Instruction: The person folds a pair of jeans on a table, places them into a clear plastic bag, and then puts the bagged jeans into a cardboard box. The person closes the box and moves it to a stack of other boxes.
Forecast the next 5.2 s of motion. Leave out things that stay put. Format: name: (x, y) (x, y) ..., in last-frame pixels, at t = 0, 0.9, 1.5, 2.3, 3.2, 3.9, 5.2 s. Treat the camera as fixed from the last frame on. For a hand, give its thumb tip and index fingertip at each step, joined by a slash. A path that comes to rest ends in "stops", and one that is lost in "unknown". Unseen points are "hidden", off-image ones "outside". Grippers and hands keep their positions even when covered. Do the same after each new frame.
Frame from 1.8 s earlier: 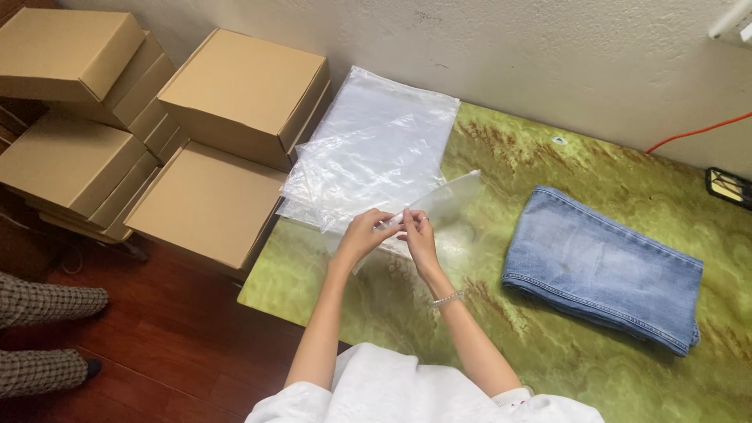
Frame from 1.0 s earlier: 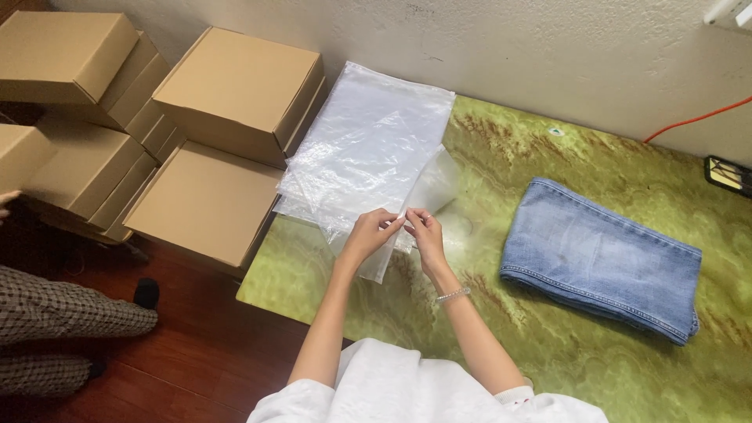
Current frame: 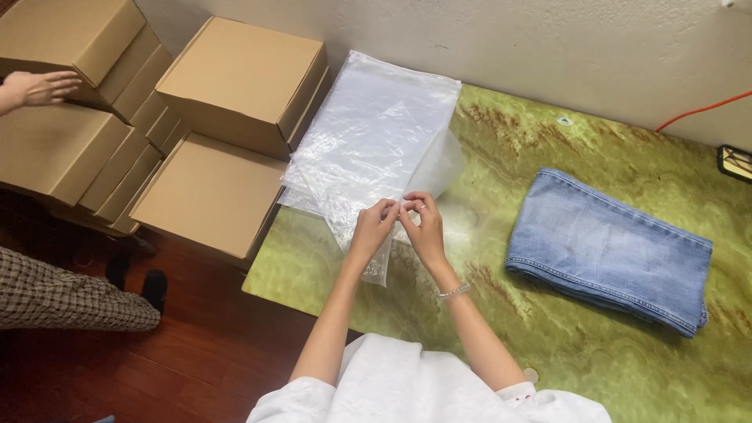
clear plastic zip bag: (376, 188) (377, 192) (369, 193) (376, 205) (381, 205) stops
left hand: (398, 207)/(401, 205) (408, 195)/(413, 193) (414, 212)/(404, 210) (377, 169)/(362, 162) (389, 184)/(389, 187) (394, 183)/(395, 188) (395, 185)/(380, 193)
right hand: (400, 210)/(402, 211) (402, 199)/(414, 187) (409, 197)/(416, 189) (431, 213)/(429, 203) (404, 195)/(407, 191) (398, 189)/(405, 195) (452, 233)/(457, 236)

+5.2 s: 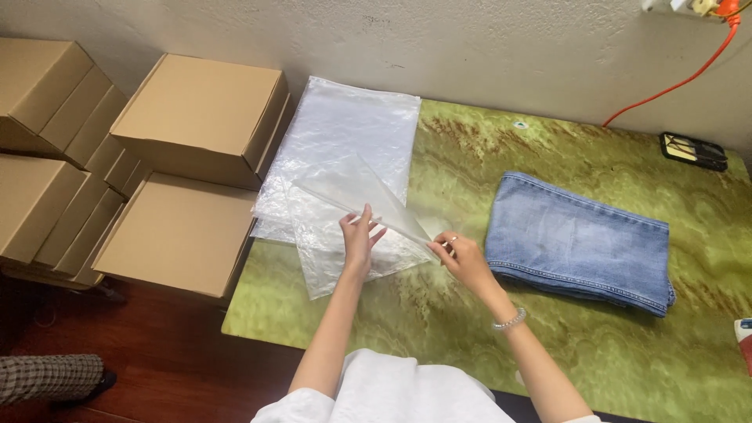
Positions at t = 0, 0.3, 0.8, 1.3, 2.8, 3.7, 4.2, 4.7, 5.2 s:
clear plastic zip bag: (358, 223) (351, 225) (348, 226) (363, 230) (411, 231) (457, 225) (457, 221) stops
folded blue jeans: (579, 242) (579, 242) (579, 242) (579, 242) (661, 248) (679, 259) (638, 250) (620, 248) (616, 245)
left hand: (368, 204)/(354, 213) (381, 209)/(382, 217) (402, 215)/(399, 228) (346, 207)/(350, 218) (494, 248)/(487, 249) (536, 244)/(531, 241) (516, 276)/(520, 266) (522, 264)/(514, 265) (539, 271)/(534, 265)
right hand: (429, 246)/(434, 248) (412, 244)/(419, 234) (398, 234)/(394, 233) (455, 226)/(451, 232) (589, 267)/(602, 248) (597, 267)/(598, 249) (557, 274)/(551, 242) (542, 263)/(537, 237) (564, 298)/(564, 265)

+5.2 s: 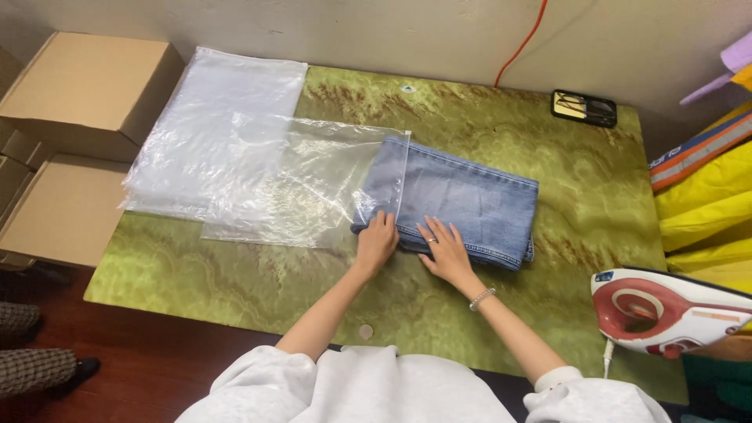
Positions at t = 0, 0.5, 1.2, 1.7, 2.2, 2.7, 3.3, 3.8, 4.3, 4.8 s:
clear plastic zip bag: (308, 182) (307, 184) (303, 176) (309, 175) (322, 159) (324, 144) (338, 135) (341, 133) (360, 147) (365, 164)
folded blue jeans: (452, 202) (447, 204) (438, 206) (431, 205) (428, 205) (423, 206) (382, 251) (389, 262) stops
left hand: (394, 232)/(388, 226) (378, 240)/(363, 249) (371, 230)/(368, 234) (369, 216)/(364, 228) (379, 196)/(362, 212) (373, 205)/(362, 211) (339, 215)/(330, 213) (324, 202)/(326, 214) (320, 219)/(327, 226) (320, 244)/(329, 257)
right hand: (421, 257)/(417, 225) (512, 241)/(545, 245) (483, 236)/(496, 233) (481, 235)/(488, 231) (470, 242)/(483, 243) (492, 240)/(521, 226) (438, 216)/(435, 220) (424, 169)/(423, 175) (439, 204)/(440, 207) (442, 231)/(443, 233)

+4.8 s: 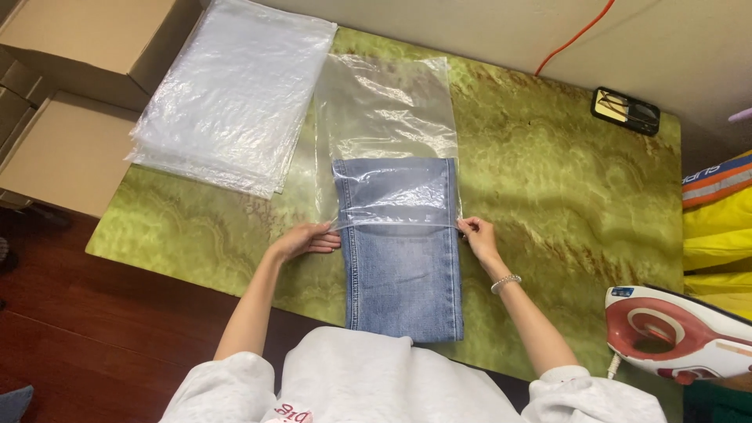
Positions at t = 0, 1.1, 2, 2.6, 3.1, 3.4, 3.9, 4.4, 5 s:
clear plastic zip bag: (388, 141) (397, 160) (395, 142) (388, 140) (385, 147) (385, 153) stops
folded blue jeans: (399, 249) (399, 249) (397, 233) (400, 221) (391, 170) (386, 177) (390, 155) (383, 137) (367, 158)
left hand: (332, 222)/(339, 236) (339, 247)/(340, 238) (350, 216)/(344, 214) (359, 223)/(360, 221) (355, 232)/(358, 230) (353, 232)/(358, 232) (356, 234)/(361, 233) (334, 228)/(337, 229) (332, 231)/(337, 242)
right hand: (458, 221)/(458, 223) (460, 264)/(463, 251) (414, 269)/(435, 265) (442, 241)/(439, 241) (435, 187)/(427, 192) (456, 225)/(439, 223) (388, 209)/(393, 209) (393, 204)/(391, 207) (342, 241)/(337, 246)

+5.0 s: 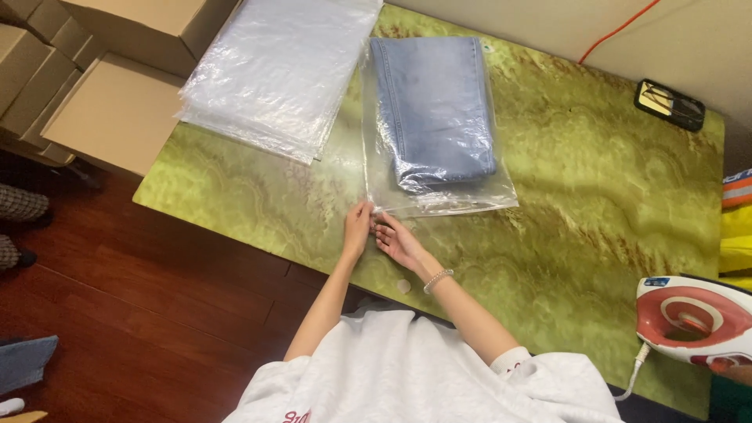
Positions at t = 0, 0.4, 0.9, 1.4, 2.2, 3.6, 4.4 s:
clear plastic zip bag: (435, 127) (434, 129) (421, 133) (419, 139) (430, 149) (581, 191) (581, 191)
folded blue jeans: (434, 112) (434, 112) (434, 112) (434, 112) (440, 136) (585, 183) (585, 183)
left hand: (370, 204)/(374, 215) (359, 210)/(362, 219) (349, 204)/(345, 215) (339, 212)/(337, 215) (399, 177)/(387, 184) (321, 235)/(321, 230) outside
right hand: (381, 212)/(375, 218) (369, 210)/(377, 224) (448, 205)/(453, 217) (498, 212)/(492, 223) (505, 210)/(503, 214) (496, 200)/(499, 191) (122, 200)/(126, 191)

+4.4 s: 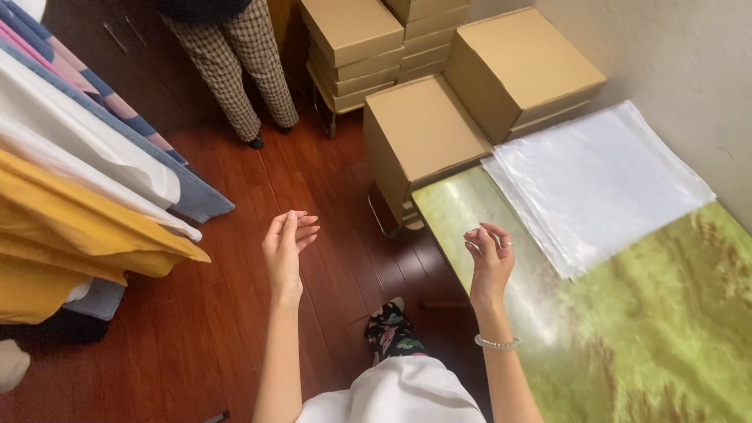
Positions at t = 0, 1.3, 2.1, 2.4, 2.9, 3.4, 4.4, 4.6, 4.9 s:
brown cardboard box: (529, 61) (529, 61) (526, 50) (533, 49) (649, 186) (728, 328) (707, 371) (699, 369) (700, 388)
left hand: (291, 213)/(304, 213) (481, 57)/(469, 77) (507, 34)/(480, 68) (516, 41)/(488, 80) (580, 178)/(552, 206) (689, 323)/(629, 321) (633, 392)/(605, 377) (636, 414)/(620, 397) (667, 376)/(659, 387)
right hand: (481, 231)/(484, 226) (555, 96)/(554, 102) (565, 105)/(565, 111) (576, 151)/(577, 157) (624, 302)/(616, 310) outside outside outside outside

